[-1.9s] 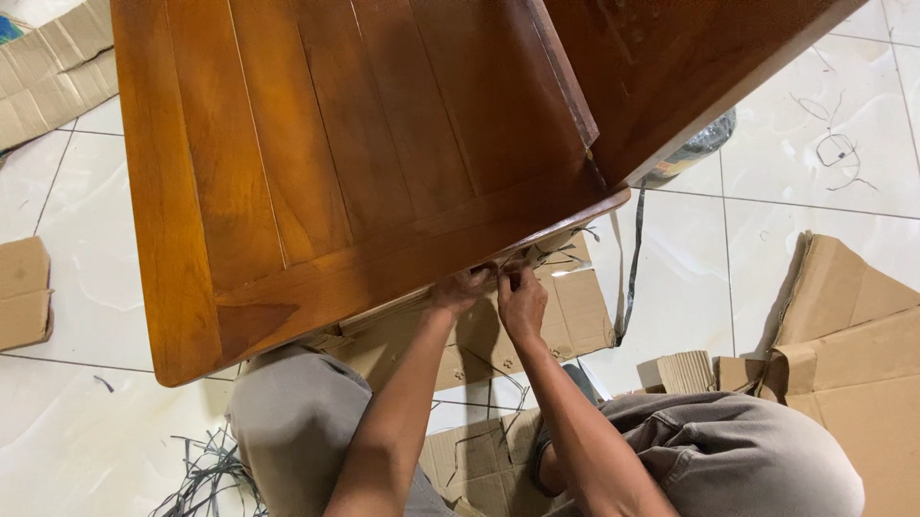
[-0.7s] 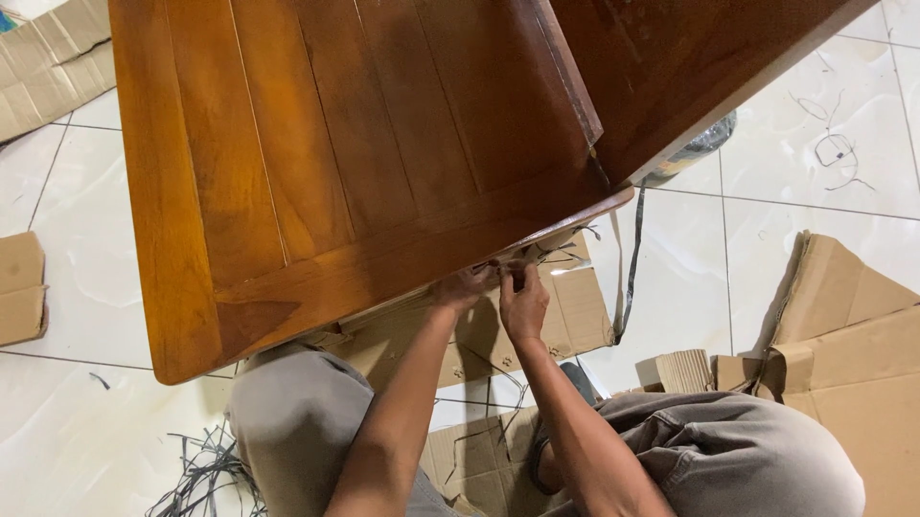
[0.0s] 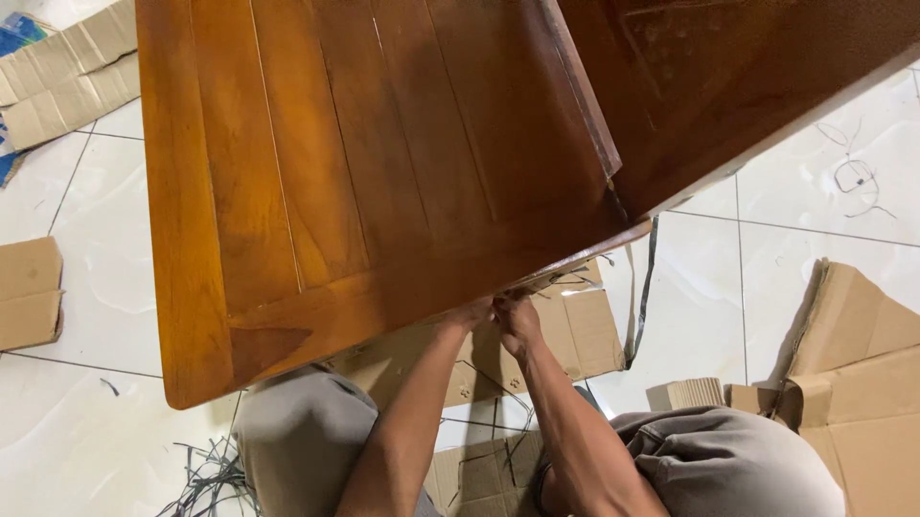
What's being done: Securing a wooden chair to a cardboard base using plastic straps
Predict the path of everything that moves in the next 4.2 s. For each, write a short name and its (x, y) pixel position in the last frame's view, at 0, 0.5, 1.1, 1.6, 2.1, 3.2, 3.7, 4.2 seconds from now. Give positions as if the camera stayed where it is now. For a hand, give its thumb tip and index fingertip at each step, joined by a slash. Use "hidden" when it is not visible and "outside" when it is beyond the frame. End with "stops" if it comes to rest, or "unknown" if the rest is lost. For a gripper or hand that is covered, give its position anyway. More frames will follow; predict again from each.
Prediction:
short black plastic strap: (500, 297) (500, 298) (513, 288) (507, 289) (514, 282) (501, 297) (502, 296) (512, 284)
left hand: (495, 294)/(494, 279) (480, 308)/(485, 279) (486, 300)/(490, 290) (471, 289)/(476, 289) (476, 283)/(492, 279) (452, 290)/(466, 274) (459, 279)/(473, 264) (467, 266)/(484, 257)
right hand: (497, 301)/(503, 284) (502, 297)/(505, 283) (518, 281)/(521, 282) (510, 278)/(516, 277) (516, 282)/(524, 282) (494, 301)/(507, 286) (499, 298)/(504, 282) (512, 292)/(512, 292)

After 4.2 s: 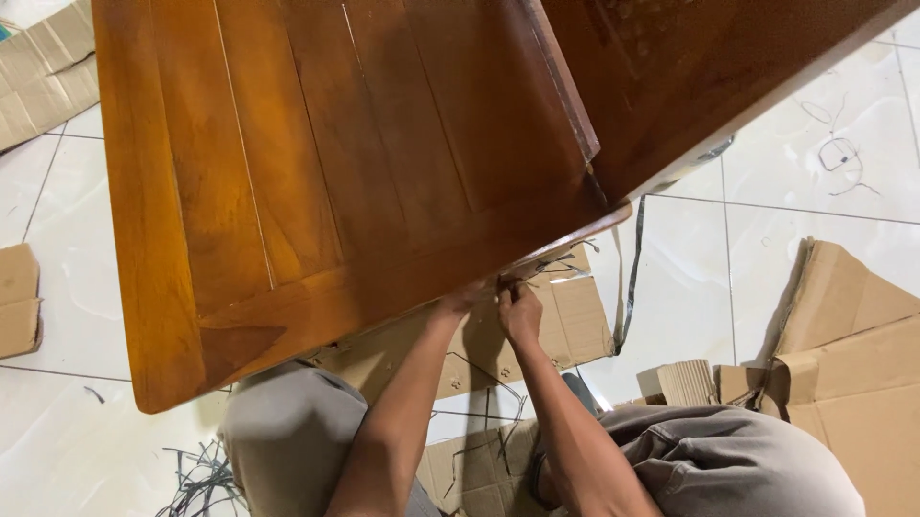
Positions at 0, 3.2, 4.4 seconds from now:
left hand: (460, 265)/(475, 256) (474, 287)/(470, 274) (471, 269)/(484, 271)

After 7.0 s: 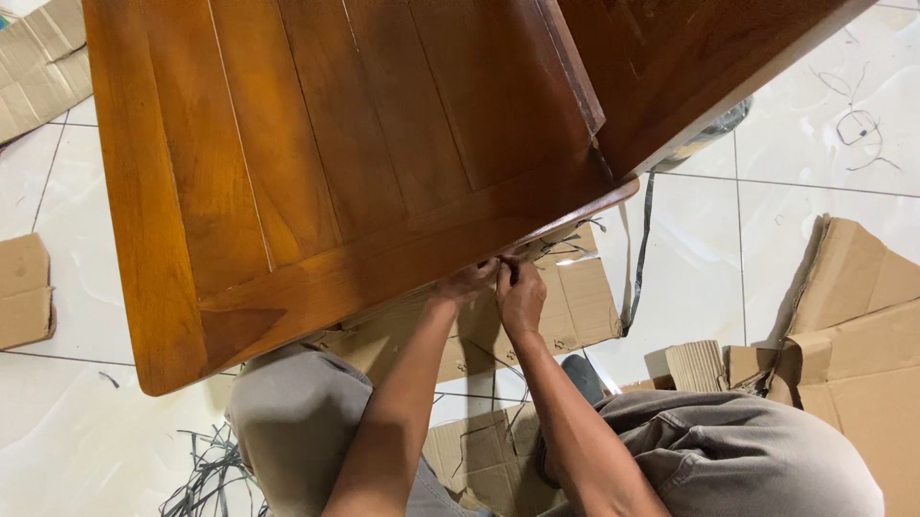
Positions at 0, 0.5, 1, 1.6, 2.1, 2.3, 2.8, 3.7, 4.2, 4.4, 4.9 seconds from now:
short black plastic strap: (492, 356) (492, 356) (492, 356) (492, 356) (492, 356) (492, 356) (492, 356) (492, 356) (492, 356) (488, 357) (445, 361)
left hand: (494, 270)/(490, 245) (494, 263)/(489, 253) (494, 248)/(487, 245) (485, 264)/(480, 254) (497, 251)/(495, 249) (495, 255)/(492, 256) (485, 262)/(479, 273) (497, 250)/(490, 245) (480, 275)/(486, 270) (470, 294)/(477, 289) (408, 336)/(412, 332)
right hand: (502, 263)/(505, 266) (505, 261)/(502, 259) (502, 263)/(503, 260) (503, 266)/(506, 268) (503, 271)/(504, 271) (502, 271)/(504, 270) (510, 274)/(509, 277) (504, 312)/(504, 316) (513, 334)/(511, 331) (491, 352)/(488, 343) (460, 349)/(456, 349)

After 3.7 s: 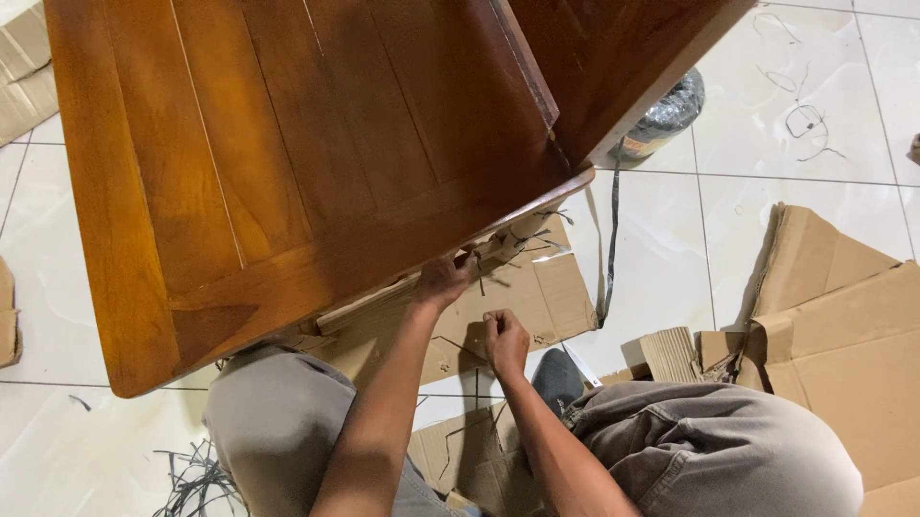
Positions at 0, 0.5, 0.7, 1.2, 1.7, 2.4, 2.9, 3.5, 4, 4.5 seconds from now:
short black plastic strap: (471, 353) (471, 353) (472, 361) (432, 366) (416, 362) (457, 365) (462, 346) (412, 310) (409, 306) (421, 299)
left hand: (477, 255)/(470, 251) (462, 281)/(467, 276) (452, 300)/(459, 295) (395, 345)/(398, 341) (415, 342)/(417, 338) (429, 308)/(426, 294) (419, 294)/(416, 287) (417, 292)/(413, 286) (422, 274)/(409, 269) (412, 286)/(411, 292)
right hand: (488, 316)/(489, 320) (499, 338)/(497, 335) (478, 356)/(475, 348) (447, 356)/(443, 356) (429, 328)/(425, 318) (467, 343)/(466, 341) (466, 318)/(464, 321) (427, 286)/(427, 295) (421, 280)/(426, 297) (429, 287)/(433, 296)

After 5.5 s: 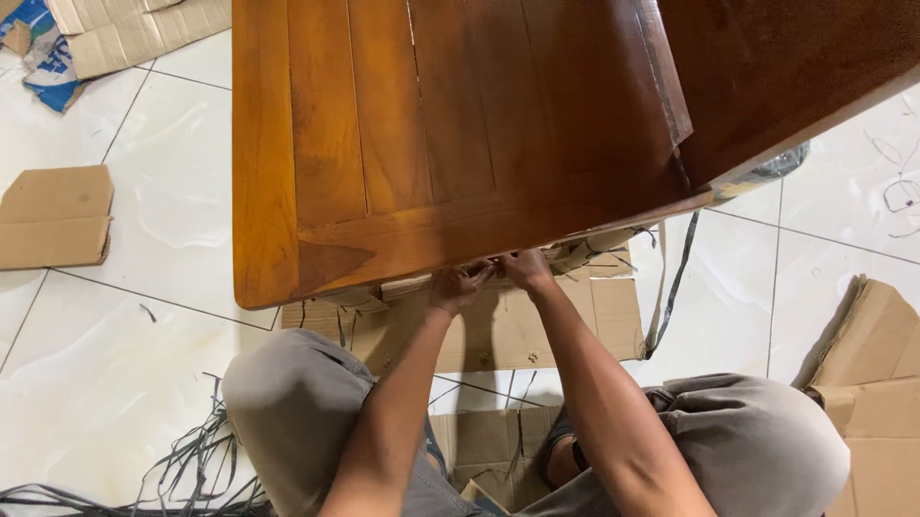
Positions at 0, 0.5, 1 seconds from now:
short black plastic strap: (497, 260) (505, 263) (496, 288)
right hand: (500, 252)/(497, 251) (526, 242)/(523, 251) (508, 281)/(510, 272)

